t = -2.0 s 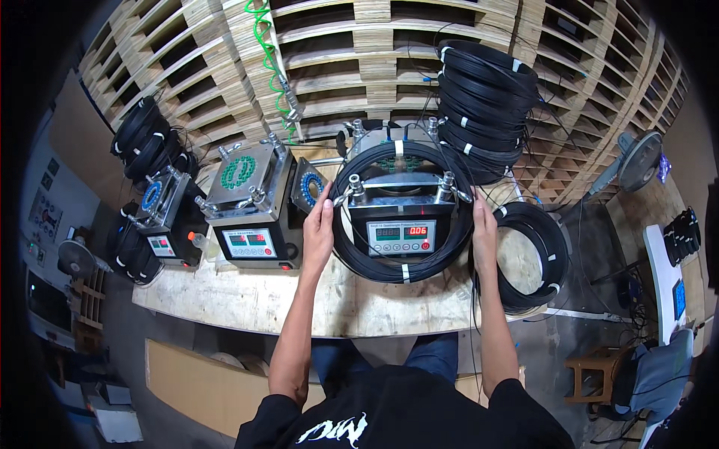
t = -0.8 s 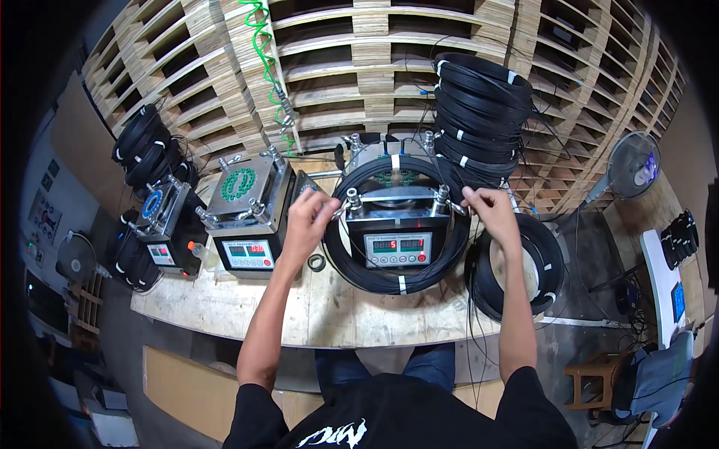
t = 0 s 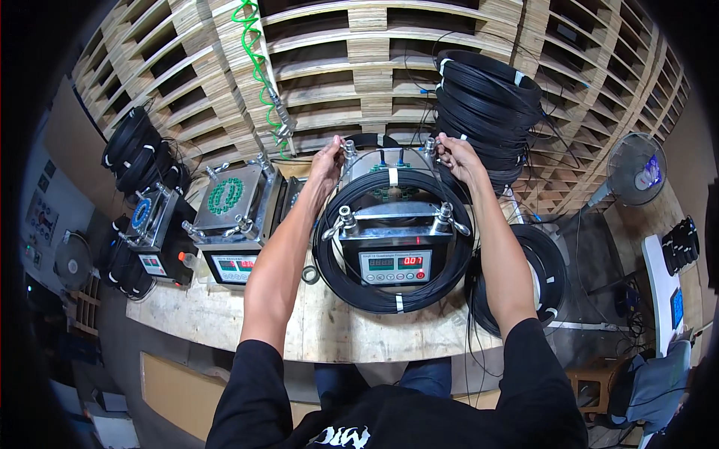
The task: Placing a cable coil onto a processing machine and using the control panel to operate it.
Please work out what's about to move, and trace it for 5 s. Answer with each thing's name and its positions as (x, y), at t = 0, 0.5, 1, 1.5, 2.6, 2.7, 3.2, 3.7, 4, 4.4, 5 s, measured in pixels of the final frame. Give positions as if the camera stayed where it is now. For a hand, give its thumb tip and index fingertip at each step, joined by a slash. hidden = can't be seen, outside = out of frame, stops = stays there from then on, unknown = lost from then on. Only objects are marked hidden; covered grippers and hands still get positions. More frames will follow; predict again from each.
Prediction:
left hand: (337, 137)/(344, 140) (341, 135)/(339, 144) (337, 142)/(346, 151) (349, 143)/(348, 153) (355, 144)/(354, 157) (353, 143)/(353, 158) (351, 143)/(351, 155) (348, 144)/(348, 156) (354, 147)/(353, 160) stops
right hand: (440, 133)/(438, 143) (453, 127)/(450, 129) (447, 141)/(442, 132) (444, 142)/(443, 137) (445, 140)/(442, 144) (446, 140)/(441, 148) (447, 141)/(436, 147) (446, 141)/(436, 145) (443, 142)/(437, 147) (441, 143)/(431, 149) (438, 145)/(432, 152)

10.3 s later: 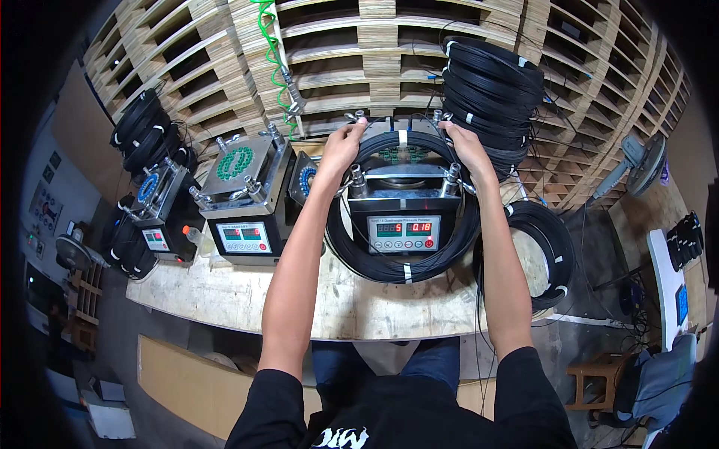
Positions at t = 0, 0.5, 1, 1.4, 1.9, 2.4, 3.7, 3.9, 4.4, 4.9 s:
left hand: (363, 119)/(360, 132) (361, 119)/(362, 134) (367, 118)/(367, 135) (359, 118)/(359, 132) (343, 111)/(358, 134) (343, 111)/(361, 131) (333, 110)/(343, 119) (344, 110)/(351, 118) (347, 111)/(346, 116) (352, 100)/(350, 112)
right hand: (447, 121)/(437, 125) (449, 122)/(443, 125) (450, 121)/(444, 123) (449, 123)/(440, 124) (457, 116)/(450, 123) (464, 110)/(453, 116) (471, 106)/(464, 105) (473, 106)/(468, 102) (460, 109)/(459, 104) (456, 98)/(455, 104)

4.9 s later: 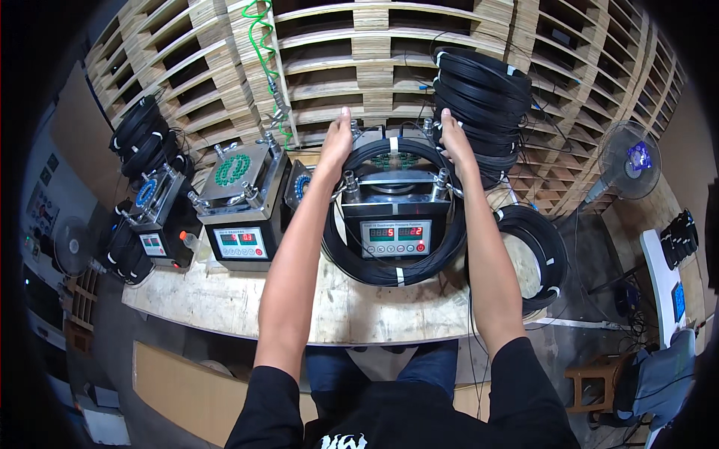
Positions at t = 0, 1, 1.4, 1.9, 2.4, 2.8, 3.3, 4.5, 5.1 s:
left hand: (344, 111)/(342, 123) (330, 113)/(322, 123) (334, 115)/(320, 125) (327, 114)/(329, 123) (325, 115)/(324, 123) (326, 118)/(332, 129) (331, 119)/(333, 127) (335, 118)/(321, 124) (332, 118)/(324, 122)
right hand: (443, 107)/(442, 114) (454, 108)/(439, 113) (447, 112)/(437, 122) (453, 111)/(444, 119) (454, 115)/(442, 120) (445, 117)/(441, 121) (454, 117)/(449, 118) stops

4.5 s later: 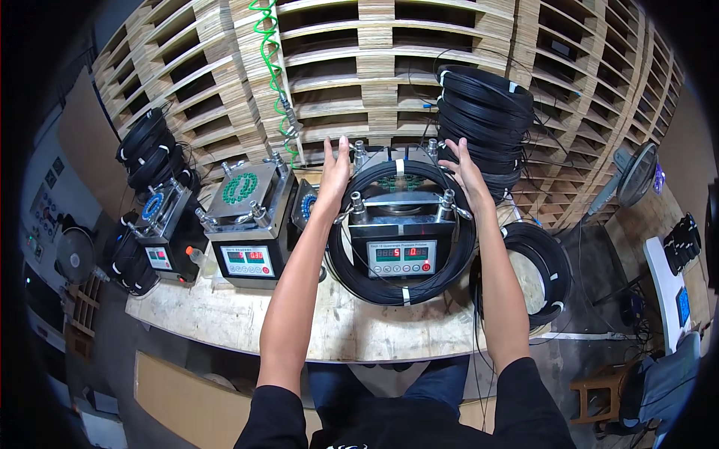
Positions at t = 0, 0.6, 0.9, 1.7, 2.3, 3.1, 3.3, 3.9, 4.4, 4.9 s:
left hand: (342, 138)/(327, 142) (340, 137)/(331, 140) (330, 136)/(332, 145) (341, 128)/(341, 138) (343, 132)/(338, 139) (362, 138)/(350, 137) (353, 139)/(348, 143) (356, 139)/(349, 141) (355, 138)/(350, 141) (358, 141)/(355, 145)
right hand: (464, 138)/(447, 144) (460, 139)/(447, 142) (466, 138)/(450, 142) (458, 138)/(444, 140) (456, 140)/(443, 141) (450, 143)/(445, 140) (442, 143)/(441, 142) (448, 142)/(445, 137) (448, 143)/(447, 140) (437, 130)/(446, 147)

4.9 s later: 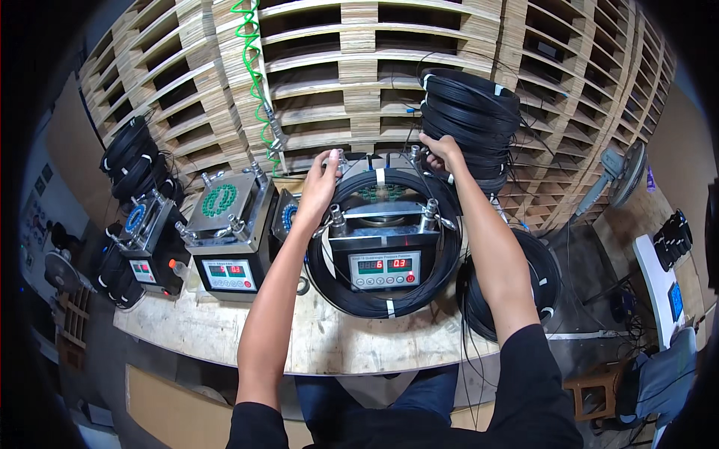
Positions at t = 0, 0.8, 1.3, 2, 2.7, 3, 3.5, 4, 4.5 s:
left hand: (334, 151)/(332, 154) (333, 154)/(326, 156) (338, 155)/(326, 155) (334, 152)/(329, 158) (326, 144)/(336, 148) (332, 142)/(336, 151) (334, 140)/(342, 150) (323, 141)/(335, 144) (320, 228)/(313, 225)
right hand: (417, 135)/(427, 153) (418, 140)/(415, 141) (414, 145)/(421, 158) (416, 137)/(414, 143) (429, 158)/(429, 152) (420, 160)/(423, 153) (422, 161)/(427, 156) (421, 160)/(426, 155) (430, 157)/(431, 155)

